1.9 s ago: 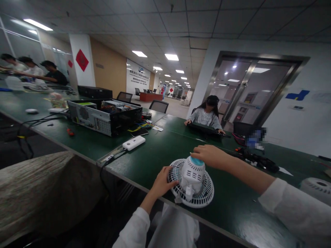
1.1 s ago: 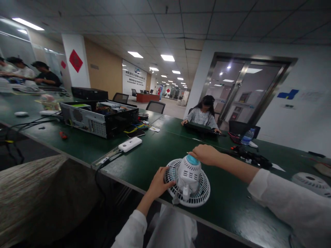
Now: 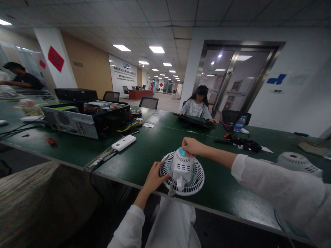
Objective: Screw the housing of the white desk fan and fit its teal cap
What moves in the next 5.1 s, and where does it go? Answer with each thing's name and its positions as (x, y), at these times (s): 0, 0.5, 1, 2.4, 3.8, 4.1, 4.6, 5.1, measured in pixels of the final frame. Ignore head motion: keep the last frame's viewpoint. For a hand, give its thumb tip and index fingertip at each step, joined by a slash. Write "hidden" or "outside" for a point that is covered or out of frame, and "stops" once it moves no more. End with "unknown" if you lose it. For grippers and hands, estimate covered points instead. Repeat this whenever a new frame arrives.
white desk fan: (182, 172) (182, 172) (183, 172) (182, 173) (182, 172) (183, 173) (183, 172) (191, 174)
teal round cap: (184, 152) (184, 152) (186, 151) (185, 151) (185, 151) (188, 155) (187, 151) (196, 154)
left hand: (169, 175)/(166, 163) (169, 176)/(166, 163) (169, 175)/(166, 163) (169, 174)/(166, 163) (169, 174)/(167, 163) (169, 174)/(166, 163) (170, 173)/(165, 160) (175, 167)/(166, 160)
right hand: (184, 148)/(181, 149) (182, 149)/(185, 147) (189, 152)/(184, 150) (184, 145)/(186, 145) (188, 150)/(185, 151) (181, 155)/(184, 153) (189, 151)/(191, 151) (199, 154)/(200, 159)

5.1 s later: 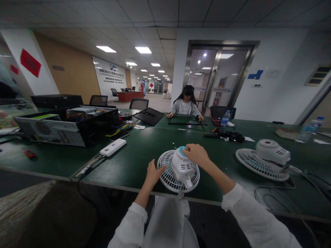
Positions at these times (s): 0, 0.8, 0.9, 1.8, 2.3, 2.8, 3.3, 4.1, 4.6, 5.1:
white desk fan: (179, 169) (207, 168) (209, 167) (232, 149) (229, 152) (233, 151) (227, 142) (173, 158) (167, 164) (167, 164)
teal round cap: (183, 150) (213, 150) (215, 149) (252, 156) (236, 169) (235, 166) (238, 165) (234, 163) stops
left hand: (165, 165)/(156, 159) (191, 164)/(179, 158) (193, 161)/(181, 154) (223, 136)/(220, 124) (230, 144)/(227, 135) (228, 143)/(229, 137) (223, 137)/(224, 129) (161, 148)/(158, 146) (149, 176)/(145, 168) (154, 202)/(154, 189)
right hand: (185, 150)/(187, 154) (216, 149)/(217, 154) (219, 148)/(219, 153) (253, 154)/(251, 162) (235, 164)/(233, 165) (235, 167)/(234, 167) (240, 166)/(240, 168) (179, 167)/(189, 148) (181, 154)/(185, 150) (222, 164)/(218, 165)

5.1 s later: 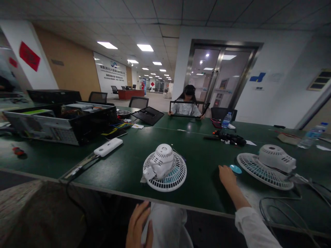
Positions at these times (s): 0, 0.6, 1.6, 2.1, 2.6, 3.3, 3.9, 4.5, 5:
small purple-handled screwdriver: hidden hidden hidden hidden hidden hidden hidden (189, 138) (172, 137)
left hand: (149, 212)/(149, 197) (161, 182)/(154, 172) (136, 153)/(145, 147) (138, 152)/(148, 147) (139, 152)/(147, 147) (141, 152)/(148, 149) (143, 152)/(150, 149) (145, 153)/(151, 149) (148, 153)/(151, 149)
right hand: (223, 169)/(218, 169) (229, 171)/(222, 167) (185, 153)/(183, 152) (168, 152)/(164, 154) (169, 156)/(162, 156) (189, 155)/(190, 151) (181, 159)/(178, 155) (189, 136)/(194, 129) (170, 135)/(173, 124)

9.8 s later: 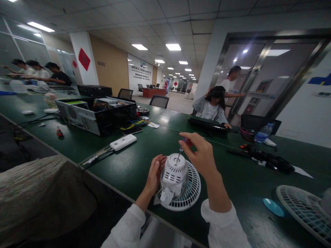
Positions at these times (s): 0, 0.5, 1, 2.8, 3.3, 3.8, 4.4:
teal round cap: (273, 207) (273, 207) (273, 207) (273, 207) (273, 207) (260, 200) (181, 150)
small purple-handled screwdriver: (180, 150) (180, 150) (181, 151) (207, 163) (207, 163) (207, 163) hidden
right hand: (182, 141)/(178, 135) (182, 143)/(176, 132) (179, 145)/(175, 131) (213, 159)/(212, 158) unknown

